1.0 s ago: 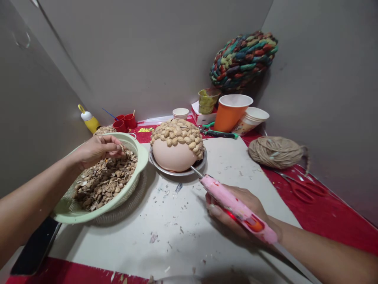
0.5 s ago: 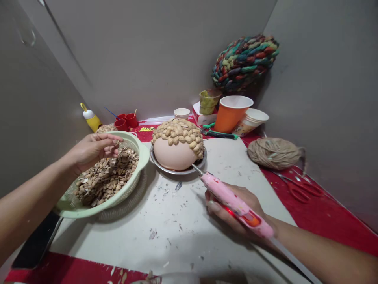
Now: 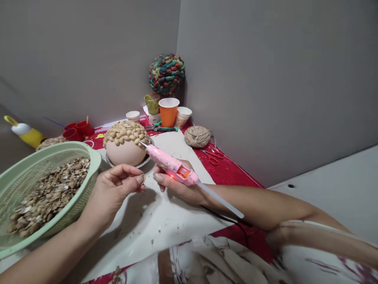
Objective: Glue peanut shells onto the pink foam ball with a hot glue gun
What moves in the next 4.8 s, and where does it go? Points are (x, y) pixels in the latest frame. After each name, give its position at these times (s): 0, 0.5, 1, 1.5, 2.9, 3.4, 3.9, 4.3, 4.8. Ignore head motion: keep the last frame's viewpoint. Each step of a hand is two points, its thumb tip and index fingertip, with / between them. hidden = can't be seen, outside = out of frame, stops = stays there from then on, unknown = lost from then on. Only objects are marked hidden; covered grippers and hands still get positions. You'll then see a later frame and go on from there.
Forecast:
pink hot glue gun: (171, 165) (166, 162) (167, 167) (165, 168) (208, 96) (153, 145) (146, 153) (148, 156) (148, 167)
peanut shell: (144, 179) (153, 176) (153, 178) (153, 179) hidden (108, 165) (136, 174) (137, 171) (140, 176)
left hand: (145, 177)/(141, 176) (152, 173)/(149, 171) (151, 174)/(149, 165) (151, 175)/(150, 166) unknown
right hand: (150, 180)/(156, 177) (150, 175)/(155, 173) (153, 174)/(159, 176) (152, 176)/(158, 176) (186, 89)/(183, 112) (137, 162)/(140, 163) (132, 164)/(143, 168) (137, 167)/(144, 168) (141, 179)/(140, 167)

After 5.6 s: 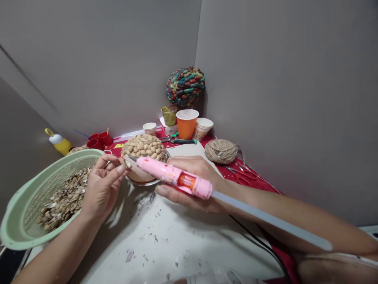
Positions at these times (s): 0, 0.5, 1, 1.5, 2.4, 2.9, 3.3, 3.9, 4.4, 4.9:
pink hot glue gun: (171, 175) (167, 185) (164, 187) (168, 186) (167, 184) (167, 184) (167, 186) stops
left hand: (128, 166)/(117, 160) (127, 171)/(115, 165) (128, 173)/(117, 165) (129, 174)/(118, 165) (127, 175)/(114, 166) (124, 174)/(111, 165) (124, 173)/(109, 165) (126, 171)/(109, 164) (129, 174)/(115, 165) (131, 174)/(117, 164)
right hand: (156, 192)/(173, 189) (152, 199)/(170, 193) (152, 202)/(168, 192) (152, 199)/(166, 191) (152, 194)/(168, 189) (153, 195)/(168, 190) (153, 195)/(168, 190) (155, 199)/(169, 192) stops

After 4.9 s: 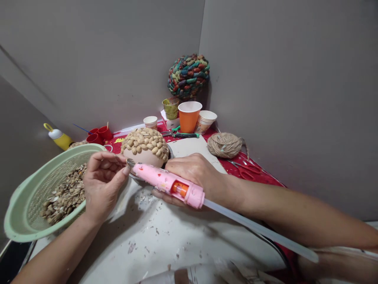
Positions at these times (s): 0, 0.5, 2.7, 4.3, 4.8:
pink hot glue gun: (165, 182) (165, 182) (159, 106) (155, 118) (155, 117)
peanut shell: (129, 163) (127, 162) (119, 161) hidden hidden
left hand: (130, 169)/(115, 159) (128, 167)/(112, 159) (119, 166)/(103, 157) (140, 164)/(147, 158) (143, 165)/(152, 158)
right hand: (155, 194)/(170, 186) (156, 194)/(171, 186) (142, 118)/(142, 104) (143, 130)/(148, 129) (144, 131)/(150, 128)

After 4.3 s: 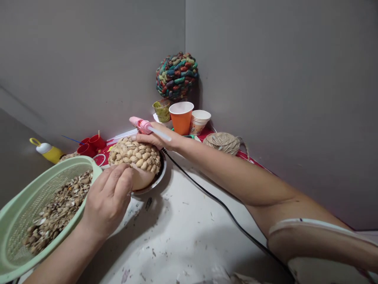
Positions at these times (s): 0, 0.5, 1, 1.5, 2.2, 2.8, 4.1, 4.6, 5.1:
left hand: (127, 179)/(133, 173) (131, 179)/(139, 171) (129, 177)/(129, 169) (132, 173)/(131, 166) (134, 174)/(134, 166) (133, 173)/(132, 174) (142, 199)/(135, 166) (139, 205)/(135, 185) (131, 171)/(106, 147)

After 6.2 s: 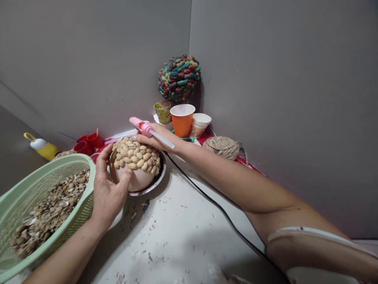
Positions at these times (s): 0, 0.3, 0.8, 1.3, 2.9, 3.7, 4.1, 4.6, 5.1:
pink hot glue gun: (142, 125) (143, 121) (134, 146) (134, 146) (150, 115) (149, 122) (148, 125) (153, 121) (149, 120)
right hand: (129, 140)/(143, 139) (126, 136)/(146, 135) (133, 167)/(136, 154) (135, 165)/(135, 153) (139, 129)/(141, 126) (135, 133)/(133, 122) (134, 134)/(135, 131) (140, 131)/(138, 117) (133, 131)/(130, 120)

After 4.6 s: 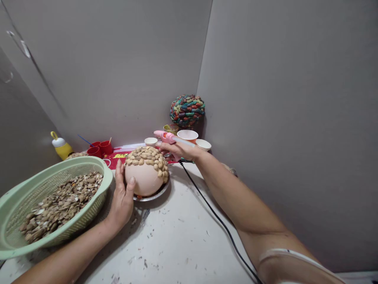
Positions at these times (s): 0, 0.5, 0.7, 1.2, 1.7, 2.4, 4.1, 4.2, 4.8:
pink hot glue gun: (166, 138) (164, 137) (163, 137) (162, 139) (172, 129) (159, 149) (162, 235) (163, 234) (164, 244)
left hand: (133, 177)/(118, 160) (142, 196)/(126, 170) (145, 199)/(130, 171) (142, 192)/(129, 168) unknown
right hand: (155, 145)/(153, 133) (151, 144)/(148, 134) (152, 142)/(149, 135) (151, 143)/(149, 142) (159, 134)/(158, 135) (134, 168)/(127, 159) (146, 244)/(159, 241) (147, 243)/(158, 240) (149, 254)/(159, 250)

